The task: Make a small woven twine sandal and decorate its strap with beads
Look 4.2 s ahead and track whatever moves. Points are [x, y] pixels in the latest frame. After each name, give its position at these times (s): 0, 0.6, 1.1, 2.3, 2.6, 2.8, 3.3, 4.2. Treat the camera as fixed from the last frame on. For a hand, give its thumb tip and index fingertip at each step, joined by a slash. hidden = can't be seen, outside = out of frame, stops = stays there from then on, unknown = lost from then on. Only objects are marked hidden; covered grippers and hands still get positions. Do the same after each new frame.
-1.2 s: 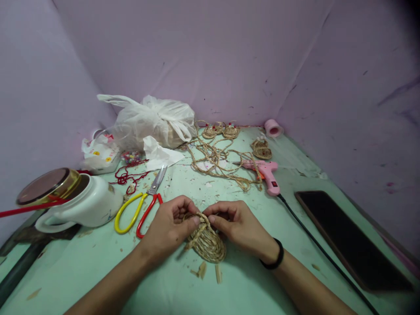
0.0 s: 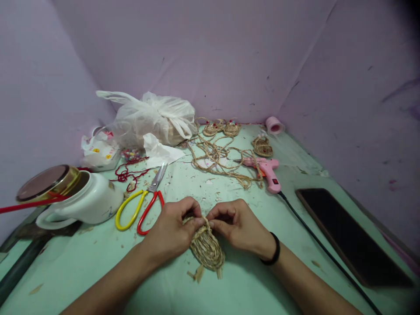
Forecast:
small woven twine sandal: [205, 244] [204, 246] [206, 249] [210, 223] [210, 220] [209, 220] [208, 219] [204, 218]
left hand: [202, 220]/[200, 223] [199, 222]/[198, 226] [202, 229]/[203, 227] [216, 210]/[214, 176] [189, 196]/[191, 190] [195, 207]/[198, 202] [202, 209]/[201, 202] [195, 202]/[193, 196]
right hand: [209, 225]/[207, 229] [209, 229]/[203, 232] [211, 228]/[210, 232] [218, 203]/[216, 200] [219, 203]/[216, 202] [217, 202]/[215, 199] [213, 208]/[218, 204] [214, 201]/[216, 194]

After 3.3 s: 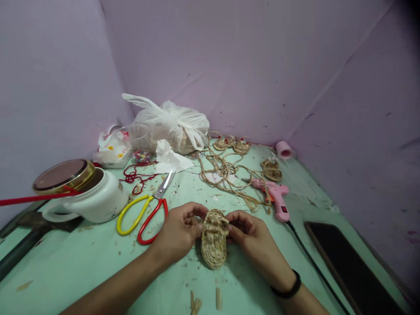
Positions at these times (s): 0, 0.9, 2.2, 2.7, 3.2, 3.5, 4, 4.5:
small woven twine sandal: [214, 239] [211, 237] [218, 246] [220, 249] [212, 249] [212, 252] [213, 261] [210, 260]
left hand: [209, 227]/[208, 218] [204, 218]/[201, 211] [209, 239]/[218, 238] [209, 236]/[220, 241] [200, 219]/[201, 214] [205, 227]/[202, 230] [210, 237]/[207, 244] [210, 234]/[205, 244]
right hand: [221, 228]/[226, 225] [225, 221]/[225, 214] [220, 226]/[219, 233] [218, 230]/[218, 233] [218, 234]/[217, 235] [222, 235]/[215, 240] [218, 245]/[218, 250] [219, 240]/[223, 239]

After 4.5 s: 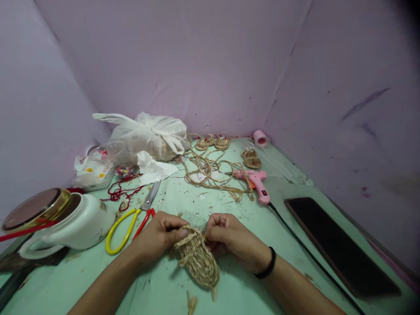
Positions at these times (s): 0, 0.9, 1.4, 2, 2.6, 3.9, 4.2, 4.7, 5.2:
small woven twine sandal: [198, 257] [195, 260] [196, 247] [199, 243] [199, 243] [191, 242] [191, 242] [192, 241] [194, 245]
left hand: [194, 233]/[193, 243] [193, 231]/[192, 238] [186, 218]/[190, 220] [191, 243]/[191, 236] [188, 239]/[195, 229] [194, 232]/[187, 209] [195, 232]/[187, 210] [193, 232]/[186, 211] [195, 239]/[191, 216]
right hand: [203, 236]/[208, 234] [203, 241]/[202, 242] [203, 237]/[203, 229] [202, 233]/[205, 222] [204, 232]/[206, 229] [200, 231]/[199, 229] [200, 232]/[200, 228] [208, 219]/[205, 213] [196, 229]/[198, 223]

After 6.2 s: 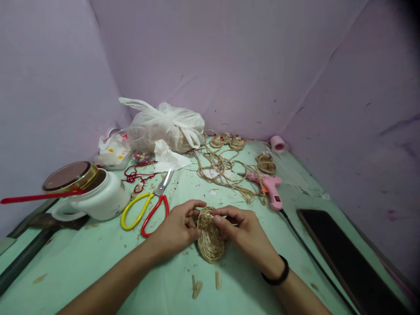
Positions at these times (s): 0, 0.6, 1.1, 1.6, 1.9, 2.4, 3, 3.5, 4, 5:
left hand: [204, 235]/[208, 208] [212, 219]/[214, 217] [218, 216]/[213, 214] [218, 217]/[210, 214] [210, 216]/[204, 212] [207, 215]/[201, 212] [208, 218]/[202, 214] [208, 227]/[207, 217] [208, 224]/[212, 219] [198, 211]/[200, 210]
right hand: [213, 218]/[209, 216] [213, 214]/[213, 215] [215, 216]/[213, 212] [231, 218]/[226, 207] [220, 231]/[211, 217] [220, 232]/[215, 230] [220, 229]/[220, 227] [222, 229]/[218, 228] [221, 220]/[216, 213] [215, 223]/[220, 206]

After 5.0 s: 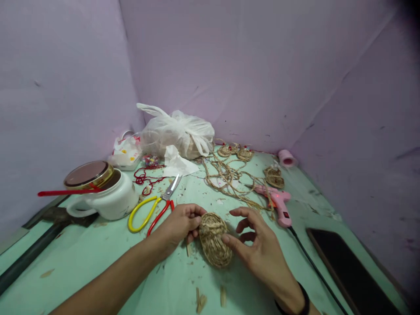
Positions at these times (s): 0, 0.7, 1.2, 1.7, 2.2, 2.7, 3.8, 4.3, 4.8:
small woven twine sandal: [215, 240] [217, 230] [218, 232] [218, 232] [216, 233] [219, 236] stops
left hand: [207, 220]/[208, 219] [212, 226]/[209, 223] [212, 229]/[210, 231] [211, 229]/[211, 232] [211, 228]/[211, 232] [213, 229]/[213, 231] [208, 235]/[204, 245] [210, 234]/[210, 240] [215, 226]/[217, 228]
right hand: [224, 233]/[229, 217] [224, 235]/[225, 233] [220, 244]/[225, 243] [221, 243]/[221, 236] [228, 236]/[229, 239] [222, 231]/[222, 237] [214, 240]/[224, 243] [216, 236]/[224, 242] [216, 235]/[221, 239]

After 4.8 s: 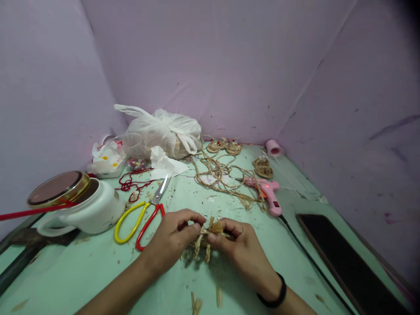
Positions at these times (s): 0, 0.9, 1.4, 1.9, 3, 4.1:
small woven twine sandal: [206, 239] [206, 241] [210, 236] [214, 238] [207, 235] [209, 224]
left hand: [204, 227]/[206, 228] [210, 221]/[199, 231] [206, 218]/[209, 215] [207, 229]/[217, 218] [209, 229]/[218, 226] [197, 220]/[204, 209]
right hand: [204, 237]/[210, 239] [204, 238]/[205, 238] [211, 225]/[209, 225] [217, 220]/[214, 222] [219, 222]/[218, 213] [215, 228]/[213, 219]

